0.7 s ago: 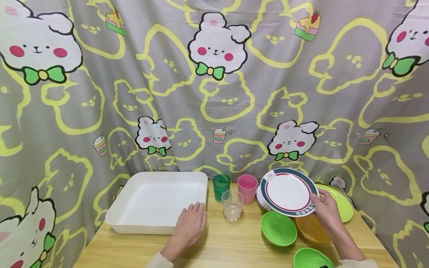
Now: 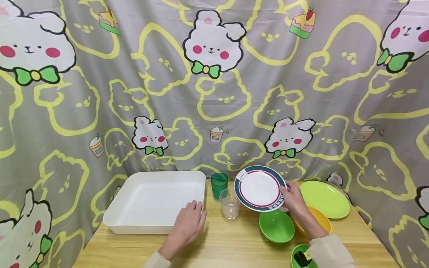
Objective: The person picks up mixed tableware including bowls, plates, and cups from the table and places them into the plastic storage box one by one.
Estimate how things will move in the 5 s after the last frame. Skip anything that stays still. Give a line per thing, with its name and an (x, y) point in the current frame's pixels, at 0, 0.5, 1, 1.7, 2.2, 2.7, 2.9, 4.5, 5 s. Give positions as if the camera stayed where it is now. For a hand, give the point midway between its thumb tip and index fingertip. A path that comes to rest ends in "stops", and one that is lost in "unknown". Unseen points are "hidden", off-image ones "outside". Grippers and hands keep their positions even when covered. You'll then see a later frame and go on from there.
white plate with teal rim: (260, 188) (245, 187) (240, 188) (221, 188) (189, 184) (170, 188) (164, 189) (149, 197) (149, 197)
left hand: (203, 213) (213, 196) (219, 189) (199, 186) (168, 183) (148, 186) (143, 187) (132, 202) (132, 202)
right hand: (283, 185) (268, 184) (261, 186) (274, 184) (312, 187) (328, 195) (334, 193) unknown

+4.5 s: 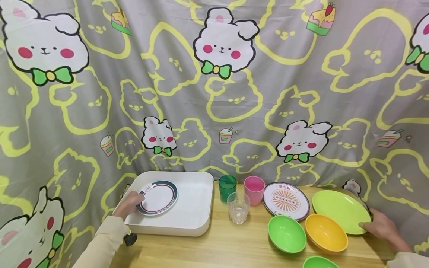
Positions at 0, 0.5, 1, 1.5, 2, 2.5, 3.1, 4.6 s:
lime green plate: hidden hidden (355, 206) (359, 198) (361, 185) (357, 184) (339, 180) (274, 180)
left hand: (140, 201) (140, 202) (137, 192) (143, 180) (152, 170) (162, 165) (176, 166) (216, 178)

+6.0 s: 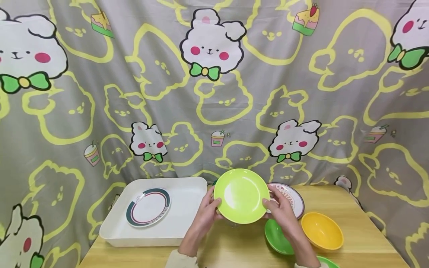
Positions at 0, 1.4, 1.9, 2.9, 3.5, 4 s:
lime green plate: (242, 196) (188, 193) (164, 196) (145, 201) (146, 206) (148, 206)
left hand: (221, 192) (168, 187) (145, 189) (123, 199) (129, 209) (130, 209)
right hand: (266, 193) (281, 189) (288, 193) unknown

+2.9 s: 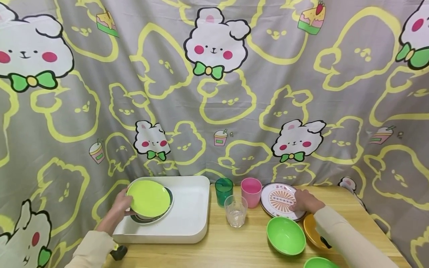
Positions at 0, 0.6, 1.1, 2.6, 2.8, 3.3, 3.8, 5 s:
white plate with orange sunburst: (283, 201) (284, 199) (289, 197) (320, 188) (322, 186) (329, 187) (330, 185) (299, 185)
left hand: (127, 196) (133, 206) (134, 206) unknown

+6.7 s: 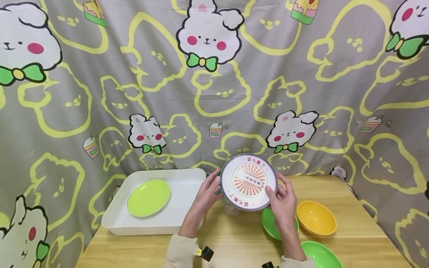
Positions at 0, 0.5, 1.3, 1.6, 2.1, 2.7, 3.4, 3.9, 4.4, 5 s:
white plate with orange sunburst: (249, 182) (240, 185) (232, 185) (220, 180) (191, 175) (162, 180) (149, 190) (144, 193) (147, 196) (147, 197)
orange bowl: (316, 218) (316, 218) (316, 218) (316, 218) (316, 218) (316, 218) (316, 218) (325, 223) (326, 225) (327, 218)
left hand: (219, 174) (221, 179) (214, 180) (202, 176) (173, 169) (144, 175) (127, 184) (123, 192) (130, 197) (129, 202)
right hand: (274, 182) (265, 183) (256, 184) (253, 184) (254, 187) (276, 197) (304, 213) (320, 212) (328, 215) (336, 207)

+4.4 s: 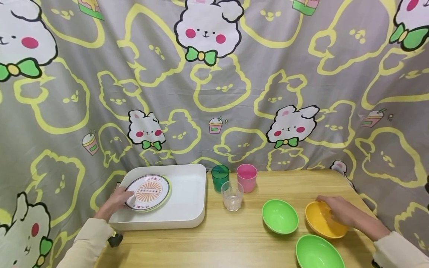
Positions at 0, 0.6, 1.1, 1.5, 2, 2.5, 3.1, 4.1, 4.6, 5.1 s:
orange bowl: (326, 220) (327, 213) (331, 206) (330, 196) (328, 187) (322, 182) (313, 178) (285, 174) (269, 175) (255, 180)
right hand: (328, 210) (336, 202) (344, 196) (345, 189) (345, 185) (340, 180) (332, 176) (303, 174) (287, 175) (273, 178)

